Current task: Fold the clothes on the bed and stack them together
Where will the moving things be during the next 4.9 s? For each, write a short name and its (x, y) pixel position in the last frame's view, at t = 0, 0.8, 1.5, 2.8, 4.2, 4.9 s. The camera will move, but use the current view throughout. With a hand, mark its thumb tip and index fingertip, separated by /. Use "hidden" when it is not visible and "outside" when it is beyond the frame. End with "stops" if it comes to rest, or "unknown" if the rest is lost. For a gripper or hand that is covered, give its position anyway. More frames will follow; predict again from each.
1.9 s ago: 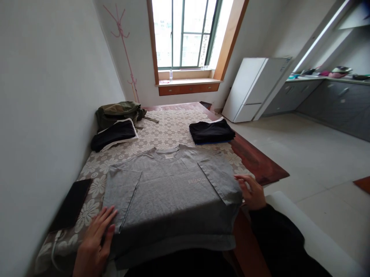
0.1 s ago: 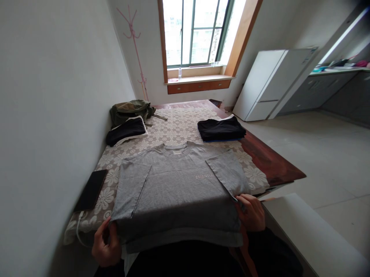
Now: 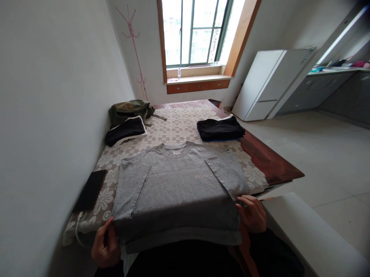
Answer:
gray T-shirt: (178, 191) (178, 191) (180, 192) (180, 192) (180, 196) (181, 199)
left hand: (113, 226)/(113, 221) (112, 218)/(107, 226) unknown
right hand: (236, 204)/(238, 201) (245, 197)/(243, 200) (245, 198)/(242, 202) (238, 226)/(237, 229) (273, 224)/(271, 220) (321, 214)/(318, 212)

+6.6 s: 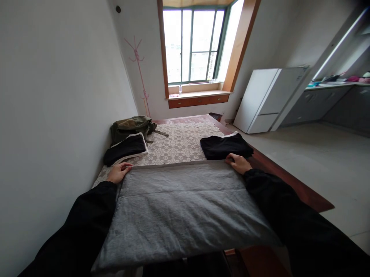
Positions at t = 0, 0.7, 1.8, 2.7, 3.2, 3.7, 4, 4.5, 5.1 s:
gray T-shirt: (185, 208) (187, 206) (183, 203) (188, 219) (188, 223) (188, 205) (185, 196) stops
left hand: (134, 168)/(132, 166) (106, 246)/(100, 252) unknown
right hand: (226, 161)/(226, 161) (279, 222)/(280, 221) (276, 234)/(274, 234) (296, 250)/(291, 241) (301, 247)/(302, 245) (255, 174)/(256, 173) (236, 174)/(236, 171) (227, 178)/(229, 167) (185, 194)/(183, 181)

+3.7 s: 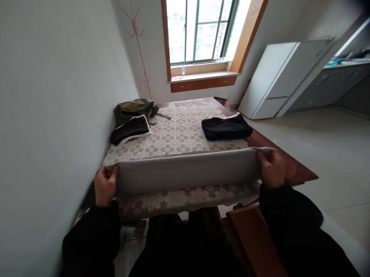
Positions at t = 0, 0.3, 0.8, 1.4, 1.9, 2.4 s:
left hand: (119, 167)/(116, 169) (133, 160)/(129, 158) (143, 163)/(135, 153) (181, 168)/(180, 157) (180, 168)/(178, 156) (152, 168)/(147, 159)
right hand: (250, 148)/(251, 148) (233, 151)/(234, 149) (224, 153)/(227, 144) (185, 167)/(184, 157) (186, 167)/(185, 156) (217, 164)/(217, 154)

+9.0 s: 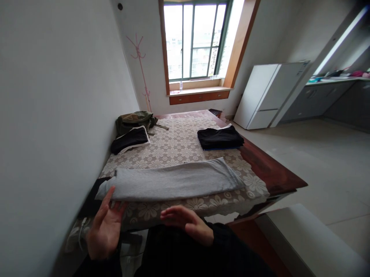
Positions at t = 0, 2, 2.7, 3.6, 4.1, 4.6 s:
gray T-shirt: (172, 181) hidden (188, 185) stops
left hand: (107, 202)/(115, 188) (201, 227)/(208, 212) (189, 219)/(181, 208) (189, 227)/(182, 206) (191, 229)/(182, 207) (186, 231)/(185, 212)

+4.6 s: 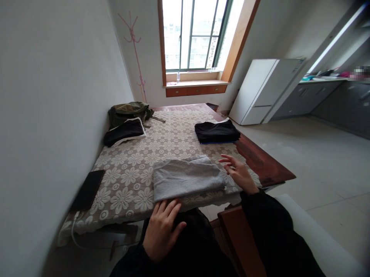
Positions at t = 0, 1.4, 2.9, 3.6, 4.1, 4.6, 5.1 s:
left hand: (183, 222)/(183, 203) (171, 186)/(174, 172) (156, 191)/(162, 180) (157, 189)/(160, 178) (156, 190)/(160, 176) (163, 182)/(162, 168) (166, 196)/(167, 180)
right hand: (222, 166)/(219, 156) (176, 186)/(170, 172) (167, 185)/(163, 176) (169, 186)/(167, 174) (172, 185)/(171, 173) stops

